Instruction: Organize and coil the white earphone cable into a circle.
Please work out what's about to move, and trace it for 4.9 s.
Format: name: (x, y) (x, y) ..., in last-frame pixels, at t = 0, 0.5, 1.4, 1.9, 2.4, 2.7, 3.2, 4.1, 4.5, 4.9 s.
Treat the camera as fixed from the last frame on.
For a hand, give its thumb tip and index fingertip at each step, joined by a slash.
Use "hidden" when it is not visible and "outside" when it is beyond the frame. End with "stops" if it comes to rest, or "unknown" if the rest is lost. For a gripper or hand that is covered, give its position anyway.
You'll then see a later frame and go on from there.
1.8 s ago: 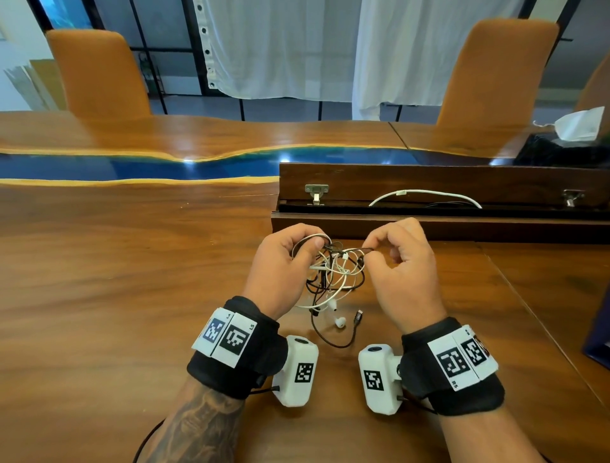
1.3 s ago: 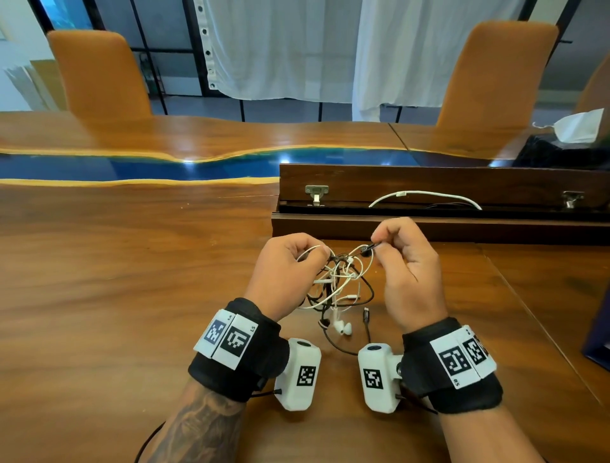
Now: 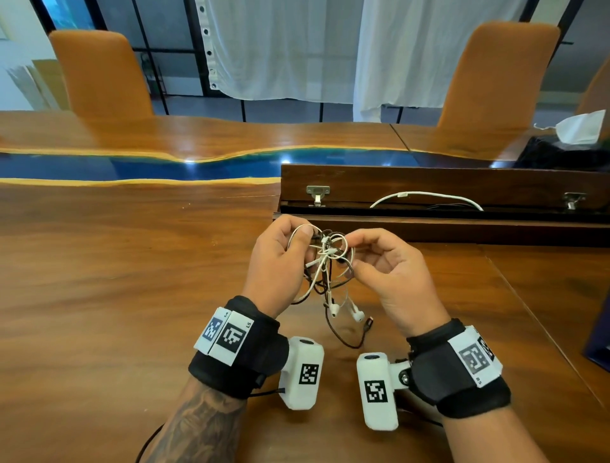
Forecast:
tangled white and black earphones: (326, 263) (334, 265) (329, 261) (330, 264) (343, 266) (345, 274) (342, 282) (328, 261) (318, 248) (317, 267)
left hand: (305, 227)/(314, 236) (315, 231)/(325, 240) (308, 228)/(318, 235) (317, 228)/(327, 234) (323, 236)/(332, 240) (332, 242)/(339, 223) (319, 247)/(320, 244) (292, 236)/(303, 210) (262, 224)/(271, 208) (287, 217)/(298, 229)
right hand: (348, 264)/(344, 244) (360, 250)/(358, 220) (381, 235)/(368, 215) (335, 265)/(339, 248) (348, 250)/(353, 232) (344, 259)/(341, 235) (337, 271)/(344, 265) (365, 245)/(361, 230) (400, 228)/(393, 214) (373, 242)/(371, 234)

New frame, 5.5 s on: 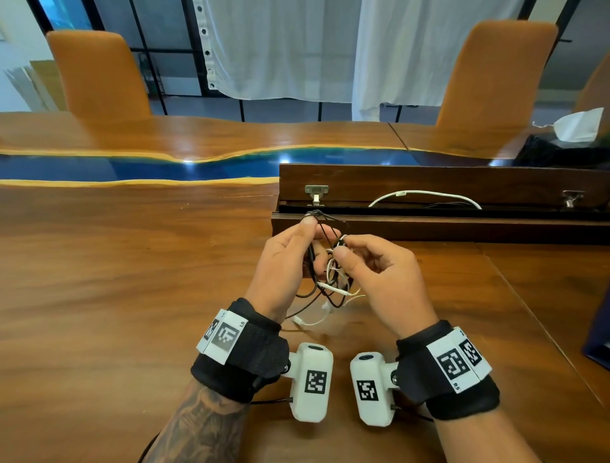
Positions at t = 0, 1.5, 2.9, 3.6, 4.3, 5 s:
tangled white and black earphones: (331, 269) (348, 272) (343, 275) (334, 268) (328, 262) (330, 263)
left hand: (307, 217)/(338, 235) (325, 239)/(314, 230) (281, 241)/(289, 219) (321, 244)/(326, 245) (306, 215)/(307, 243) (304, 245)/(307, 238)
right hand: (339, 252)/(338, 239) (383, 224)/(380, 259) (407, 226)/(385, 234) (351, 244)/(354, 253) (397, 226)/(381, 246) (388, 227)/(385, 238)

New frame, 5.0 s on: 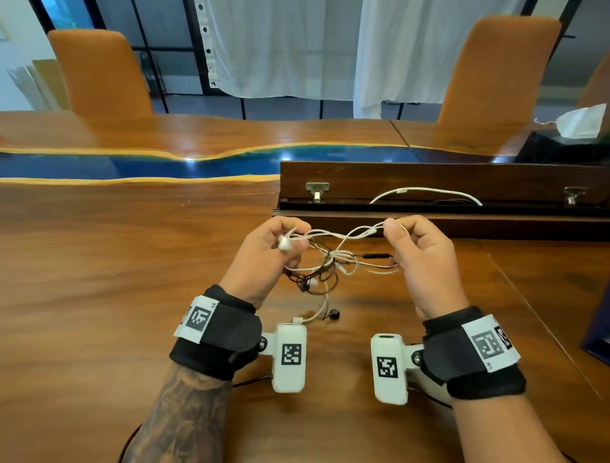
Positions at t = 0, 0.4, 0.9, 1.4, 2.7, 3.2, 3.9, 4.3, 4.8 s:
tangled white and black earphones: (330, 259) (326, 257) (327, 251) (325, 248) (333, 261) (358, 241) (342, 276) (311, 246) (306, 252)
left hand: (304, 241)/(306, 233) (297, 229)/(305, 213) (296, 216)/(310, 200) (291, 224)/(303, 212) (269, 212)/(280, 217) (271, 210)/(279, 214) (332, 250)/(335, 236) (279, 216)/(285, 216) (283, 221)/(290, 214)
right hand: (387, 222)/(384, 233) (367, 242)/(373, 229) (365, 226)/(347, 240) (376, 225)/(370, 232) (359, 260)/(357, 257) (399, 228)/(392, 221) (362, 244)/(353, 223) (362, 256)/(358, 233) (375, 247)/(377, 229)

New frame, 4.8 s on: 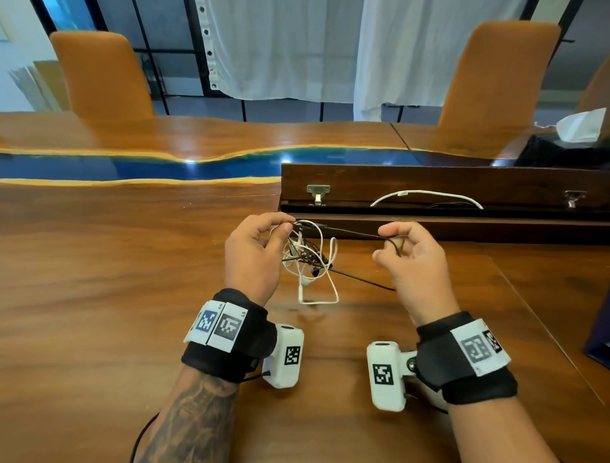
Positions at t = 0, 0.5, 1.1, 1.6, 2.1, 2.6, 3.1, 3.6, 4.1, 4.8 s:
tangled white and black earphones: (308, 255) (313, 254) (320, 259) (314, 257) (323, 260) (331, 265) (333, 289) (333, 286) (334, 285) (326, 285)
left hand: (285, 225)/(292, 217) (290, 224)/(300, 217) (297, 228)/(307, 225) (283, 224)/(296, 220) (291, 223)/(307, 224) (303, 229)/(305, 247) (336, 257)/(336, 253) (336, 260)/(340, 258) (336, 258)/(336, 261) (311, 238)/(317, 246)
right hand: (377, 251)/(379, 232) (356, 245)/(349, 237) (356, 272)/(344, 250) (388, 234)/(380, 230) (354, 253)/(348, 252) (356, 256)/(356, 249) (358, 251)/(359, 244) (360, 249)/(361, 241) (359, 250)/(352, 230) (339, 273)/(332, 259)

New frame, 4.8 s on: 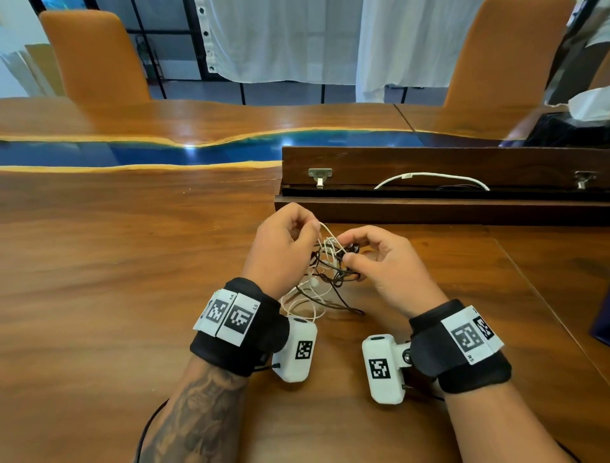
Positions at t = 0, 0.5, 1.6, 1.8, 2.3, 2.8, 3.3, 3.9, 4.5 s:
tangled white and black earphones: (330, 267) (334, 281) (337, 268) (342, 260) (342, 251) (358, 247) (357, 235) (361, 243) (350, 275)
left hand: (314, 220)/(320, 228) (290, 213)/(298, 211) (331, 235)/(332, 233) (319, 238)/(326, 234) (280, 215)/(297, 205) (300, 226)/(314, 223) (299, 191)/(307, 211) (296, 195)/(292, 219) (290, 177)/(305, 214)
right hand: (343, 256)/(336, 241) (352, 273)/(338, 253) (342, 245)/(347, 238) (351, 244)/(356, 244) (369, 227)/(370, 223) (393, 229)/(384, 219) (389, 223)/(376, 211) (403, 233)/(381, 221) (344, 242)/(341, 246)

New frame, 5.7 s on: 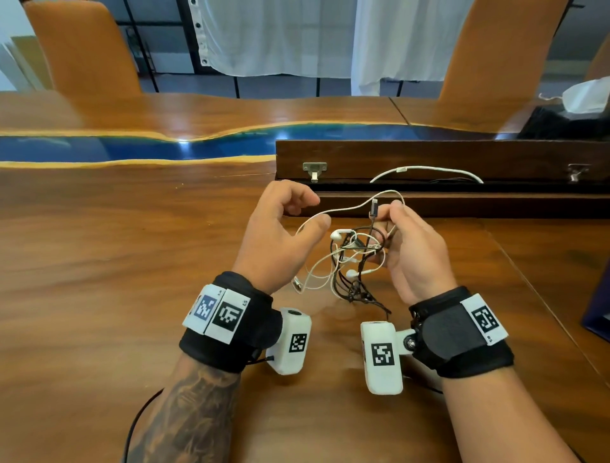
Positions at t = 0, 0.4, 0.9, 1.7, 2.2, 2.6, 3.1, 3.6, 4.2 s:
tangled white and black earphones: (356, 256) (354, 271) (337, 266) (349, 272) (346, 271) (340, 264) (331, 256) (330, 249) (336, 259)
left hand: (325, 215)/(317, 202) (339, 245)/(346, 244) (316, 226)/(320, 233) (331, 234)/(344, 236) (329, 233)/(334, 233) (320, 222)/(325, 220) (319, 214)/(319, 199) (314, 209)/(318, 196) (329, 215)/(333, 205)
right hand: (394, 205)/(372, 214) (388, 205)/(363, 216) (341, 233)/(348, 236) (343, 237)/(347, 234) (339, 238)/(336, 231) (336, 237)/(345, 226) (337, 233)/(334, 241) (340, 226)/(332, 233) (344, 225)/(340, 221)

